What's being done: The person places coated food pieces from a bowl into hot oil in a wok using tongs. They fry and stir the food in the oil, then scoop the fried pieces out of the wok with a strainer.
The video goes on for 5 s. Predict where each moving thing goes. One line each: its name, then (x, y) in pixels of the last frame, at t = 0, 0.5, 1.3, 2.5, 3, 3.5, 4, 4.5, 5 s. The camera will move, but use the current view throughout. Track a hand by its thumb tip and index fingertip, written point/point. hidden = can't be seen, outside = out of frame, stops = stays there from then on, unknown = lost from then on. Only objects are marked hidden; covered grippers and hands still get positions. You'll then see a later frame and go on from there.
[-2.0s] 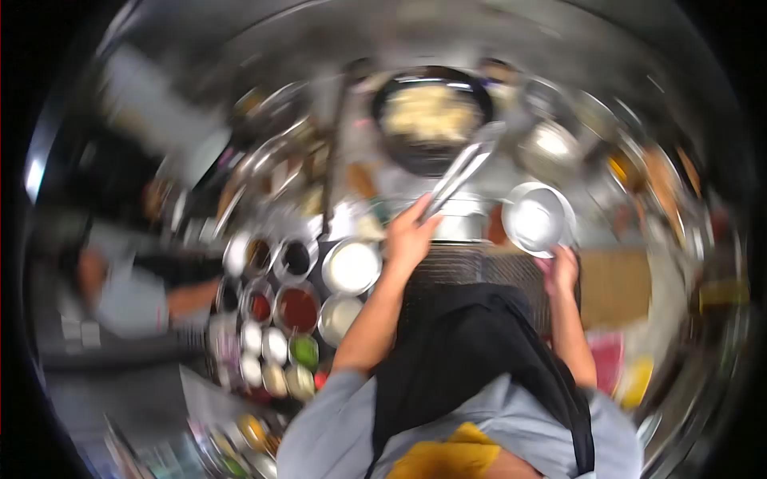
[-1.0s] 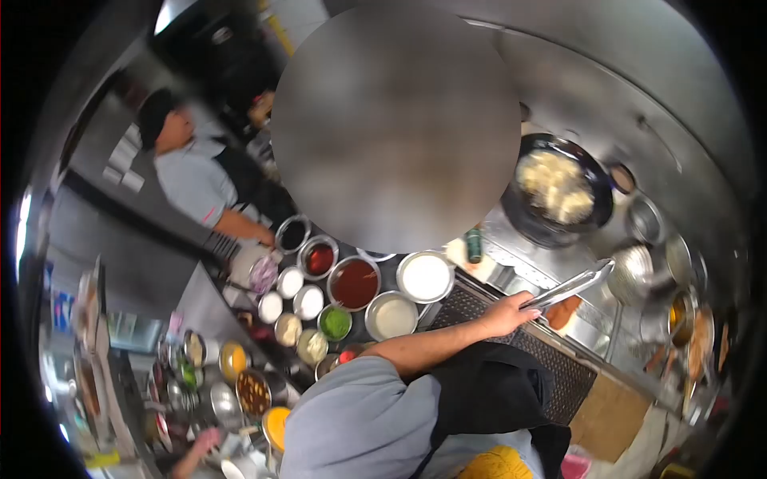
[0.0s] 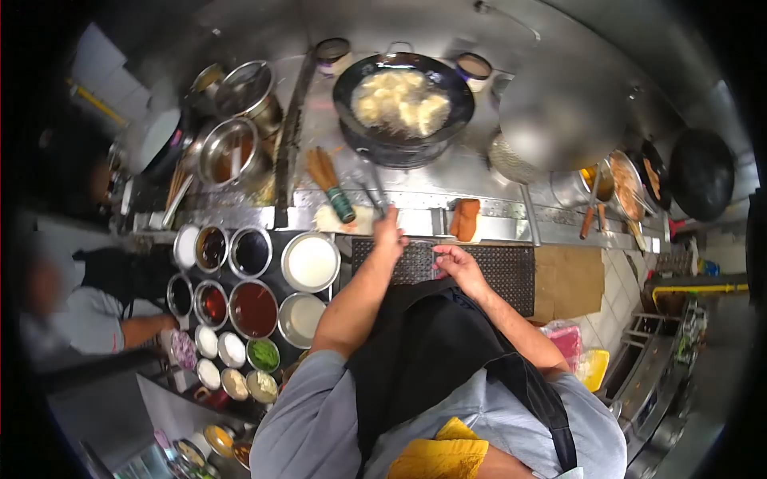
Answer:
steel ladle with wooden handle: (592, 198) (592, 198) (607, 104) (601, 105) (597, 101) (621, 175) (610, 180) (577, 90) (603, 136)
left hand: (394, 205)/(393, 216) (379, 223)/(358, 213) (390, 334)/(391, 336) (401, 331)/(401, 331) (401, 344)/(400, 345) (395, 327)/(397, 328) (283, 219)/(284, 213) (254, 216)/(254, 209) (231, 215)/(226, 210)
right hand: (441, 258)/(437, 252) (595, 256)/(594, 257) (584, 126)/(583, 125) (594, 139)/(587, 123) (596, 137)/(590, 121) (607, 213)/(613, 199) (590, 223)/(597, 215) (582, 131)/(583, 118) (596, 178)/(601, 163)

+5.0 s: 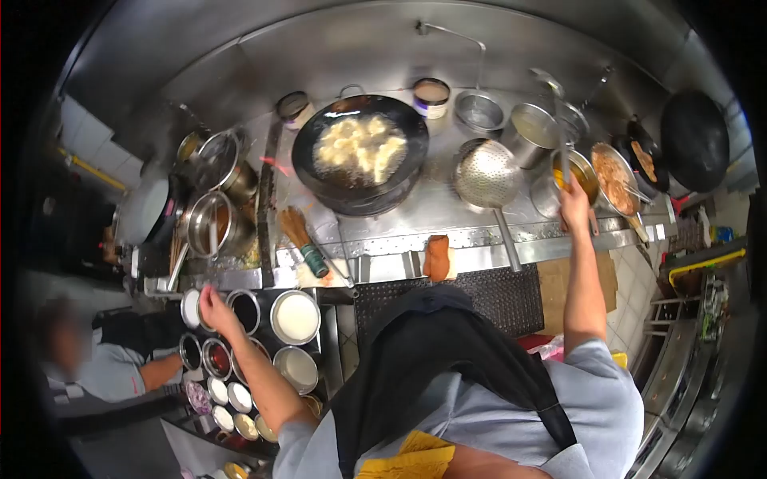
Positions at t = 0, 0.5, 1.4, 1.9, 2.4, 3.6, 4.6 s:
steel ladle with wooden handle: (562, 141) (580, 187) (576, 199) (576, 199) (576, 199) (576, 199) (618, 116)
long-handled wire mesh strainer: (217, 165) (215, 168) (347, 126) (391, 155) (313, 141) (344, 120) (357, 147)
left hand: (212, 290)/(208, 285) (212, 233)/(217, 233) (328, 222)/(324, 205) (373, 270)/(373, 247) (326, 252)/(318, 231) (318, 227)/(316, 205) (417, 361)/(411, 349)
right hand: (563, 191)/(567, 171) (575, 229)/(580, 217) (500, 324)/(500, 307) (546, 341)/(546, 333) (528, 346)/(528, 336) (495, 367)/(494, 362) (614, 138)/(611, 140)

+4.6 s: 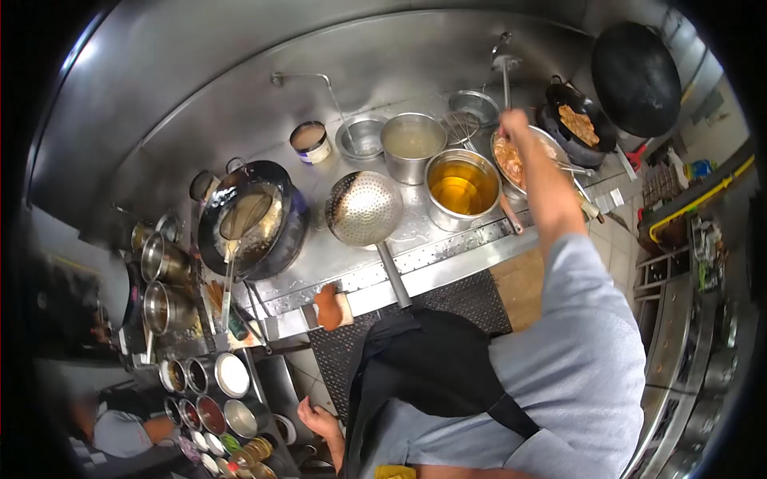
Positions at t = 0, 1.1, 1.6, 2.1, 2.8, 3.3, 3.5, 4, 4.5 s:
steel ladle with wooden handle: (506, 86) (468, 195) (454, 214) stops
long-handled wire mesh strainer: (243, 218) (243, 218) (243, 218) (243, 218) (243, 218) (243, 218) (243, 218) (244, 218) (212, 221)
left hand: (314, 407)/(306, 397) (320, 369)/(318, 361) (283, 409)/(283, 404) (311, 421)/(312, 416) (293, 364)/(296, 370) (330, 431)/(335, 432) (299, 405)/(303, 405) (230, 314)/(222, 299) (191, 344)/(186, 325)
right hand: (500, 117)/(497, 120) (458, 253)/(458, 250) (448, 264)/(451, 262) (419, 396)/(424, 392) (435, 375)/(437, 377) (441, 345)/(439, 348) (433, 337)/(432, 339) (451, 386)/(450, 388) (433, 399)/(433, 398)

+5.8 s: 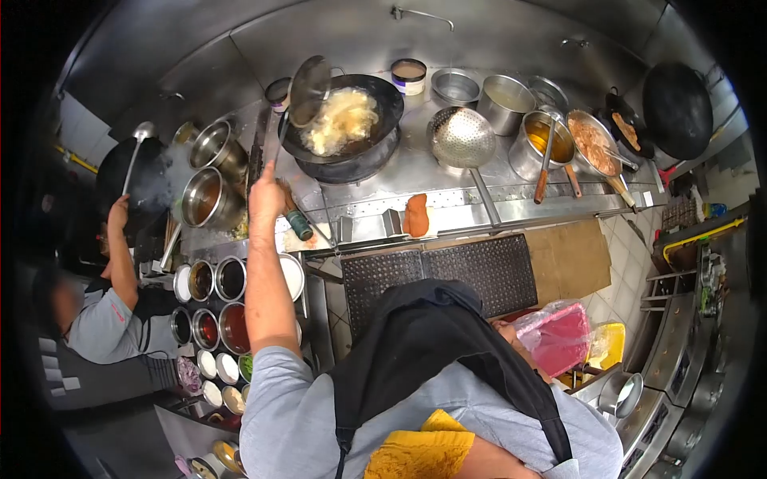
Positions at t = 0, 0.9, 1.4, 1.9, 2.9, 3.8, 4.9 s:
long-handled wire mesh strainer: (308, 96) (323, 119) (341, 102) (355, 107) (346, 106) (307, 111) (336, 128)
left hand: (276, 184)/(274, 161) (318, 176)/(310, 164) (299, 180)/(302, 163) (306, 201)/(314, 175) (295, 203)/(301, 175) (274, 207)/(276, 183) (349, 221)/(335, 204)
right hand: (491, 330)/(489, 331) (488, 347)/(491, 340) (489, 344)/(489, 340) (488, 338)/(488, 336) (495, 323)/(490, 324) (493, 326)/(491, 328) (481, 276)/(480, 277)

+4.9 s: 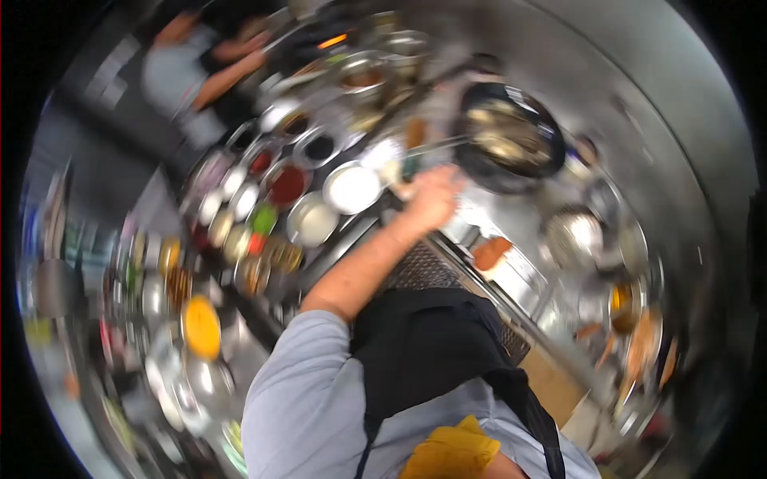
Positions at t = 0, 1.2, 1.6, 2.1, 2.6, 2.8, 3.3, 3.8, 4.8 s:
left hand: (456, 205)/(460, 184) outside unknown
right hand: (487, 342)/(484, 342) (246, 262)/(244, 260) (207, 316)/(202, 311) (325, 348)/(314, 342) (393, 477)/outside outside outside (463, 336)/(456, 327) (455, 323)/(453, 315)

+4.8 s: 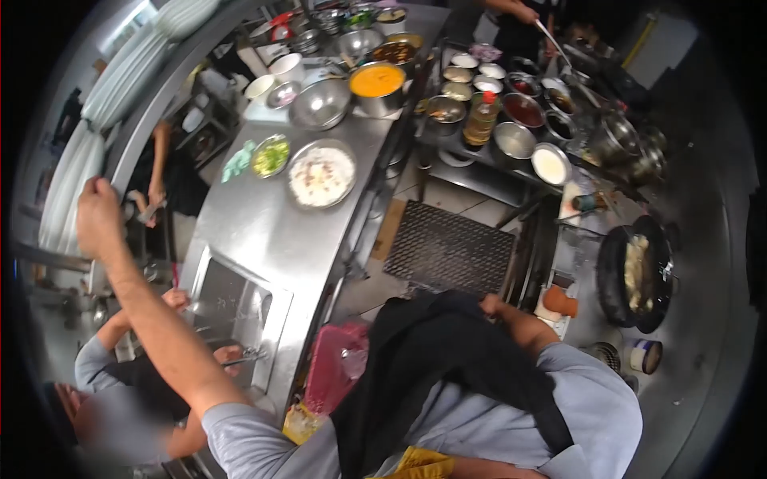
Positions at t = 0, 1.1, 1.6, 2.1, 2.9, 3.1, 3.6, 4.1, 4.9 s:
long-handled wire mesh strainer: (645, 273) (645, 273) (645, 273) (645, 273) (676, 236) (661, 232) (659, 277) (667, 272) (673, 287)
left hand: (99, 179)/(96, 179) (474, 143)/(480, 144) (554, 171)/(559, 175) (609, 192)/(613, 193) (629, 182)/(640, 183) (621, 188)/(633, 191) (627, 220)/(636, 230) (625, 190)/(638, 199) (630, 217)/(646, 227)
right hand: (477, 311)/(480, 307) (492, 299)/(491, 302) (476, 314)/(470, 315) (443, 349)/(439, 348) (430, 303)/(425, 308) (435, 310)/(430, 313) (427, 311)/(425, 312) (432, 309)/(427, 310) (426, 306)/(421, 310)

